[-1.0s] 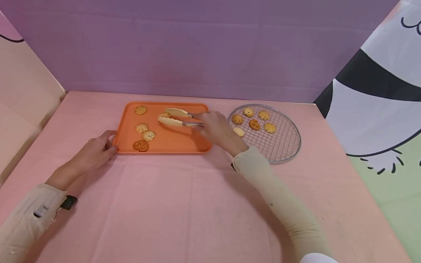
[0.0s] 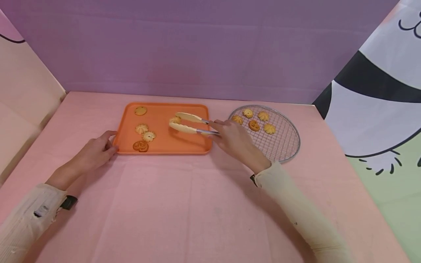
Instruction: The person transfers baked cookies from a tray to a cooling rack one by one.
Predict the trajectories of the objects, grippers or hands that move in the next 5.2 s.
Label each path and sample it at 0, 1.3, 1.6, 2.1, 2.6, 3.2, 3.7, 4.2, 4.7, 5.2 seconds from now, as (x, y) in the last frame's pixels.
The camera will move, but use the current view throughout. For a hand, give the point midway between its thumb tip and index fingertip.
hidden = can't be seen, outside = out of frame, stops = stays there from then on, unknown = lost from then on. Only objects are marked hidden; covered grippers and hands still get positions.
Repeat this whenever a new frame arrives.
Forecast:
metal tongs with cream tips: (203, 127) (232, 141) (244, 142) (259, 143) (275, 147) (284, 149) (284, 151) (285, 153) (285, 150) (283, 148)
golden swirl cookie: (175, 121) (200, 130) (211, 128) (226, 128) (241, 131) (252, 134) (254, 137) stops
right hand: (216, 130) (245, 144) (257, 146) (272, 149) (286, 152) (293, 154) (294, 155) (295, 157) (295, 155) (293, 153)

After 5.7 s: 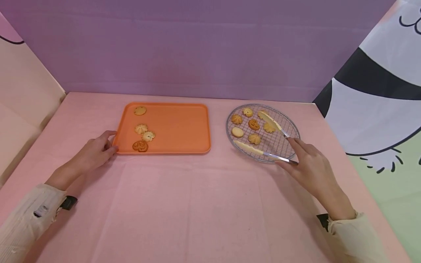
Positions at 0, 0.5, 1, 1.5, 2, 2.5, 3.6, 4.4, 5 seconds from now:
metal tongs with cream tips: (277, 145) (265, 145) (243, 144) (222, 141) (202, 138) (189, 136) (174, 135) (186, 133) (200, 137)
pale swirl cookie with dark chips: (149, 136) (149, 136) (149, 136) (149, 136) (149, 136) (149, 136) (148, 135) (158, 131) (171, 133)
right hand: (288, 151) (275, 149) (254, 146) (234, 144) (216, 140) (201, 137) (188, 138) (198, 135) (212, 139)

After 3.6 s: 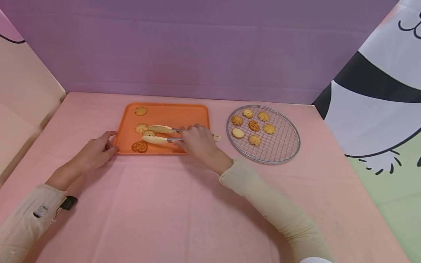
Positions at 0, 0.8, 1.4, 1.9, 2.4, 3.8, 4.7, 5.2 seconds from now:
metal tongs with cream tips: (175, 135) (187, 134) (200, 137) (216, 144) (237, 149) (276, 156) stops
pale swirl cookie with dark chips: (149, 135) (158, 131) (171, 133) (186, 137) (206, 140) (245, 144) stops
right hand: (189, 138) (199, 135) (213, 139) (229, 145) (248, 151) (285, 156) stops

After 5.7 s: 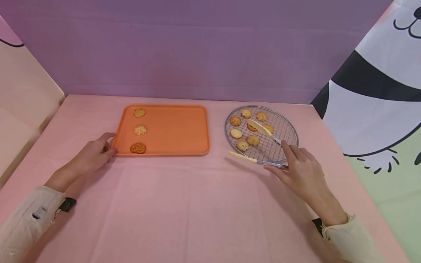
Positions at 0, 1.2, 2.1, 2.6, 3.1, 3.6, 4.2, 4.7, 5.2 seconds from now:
metal tongs with cream tips: (269, 150) (214, 144) (175, 142) (168, 139) (167, 141) (164, 143) (172, 140) (183, 140) (199, 144)
brown pretzel-shaped cookie: (138, 148) (138, 148) (138, 148) (138, 148) (138, 148) (140, 145) (145, 142) (156, 140) (171, 142)
right hand: (280, 154) (227, 146) (190, 143) (182, 141) (181, 143) (178, 144) (184, 142) (197, 142) (212, 145)

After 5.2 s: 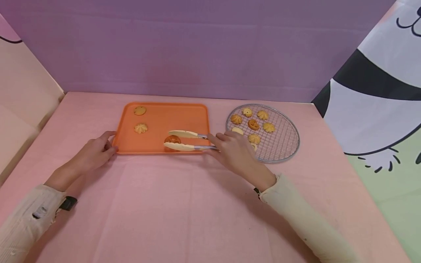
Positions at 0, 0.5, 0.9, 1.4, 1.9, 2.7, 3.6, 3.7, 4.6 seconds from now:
metal tongs with cream tips: (201, 142) (215, 148) (234, 148) (257, 150) (278, 145) (307, 135) stops
brown pretzel-shaped cookie: (172, 140) (187, 145) (205, 144) (228, 141) (248, 134) (280, 124) (285, 127) (285, 128) hidden
right hand: (214, 144) (227, 149) (245, 151) (268, 151) (287, 148) (313, 139) stops

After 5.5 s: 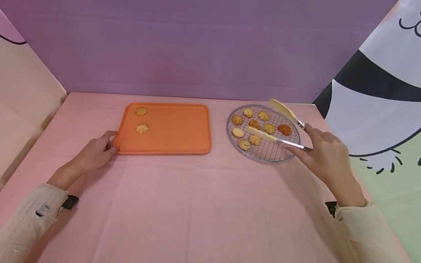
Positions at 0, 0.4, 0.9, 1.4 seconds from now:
metal tongs with cream tips: (291, 132) (278, 133) (253, 134) (227, 135)
right hand: (300, 138) (285, 136) (265, 137) (239, 138)

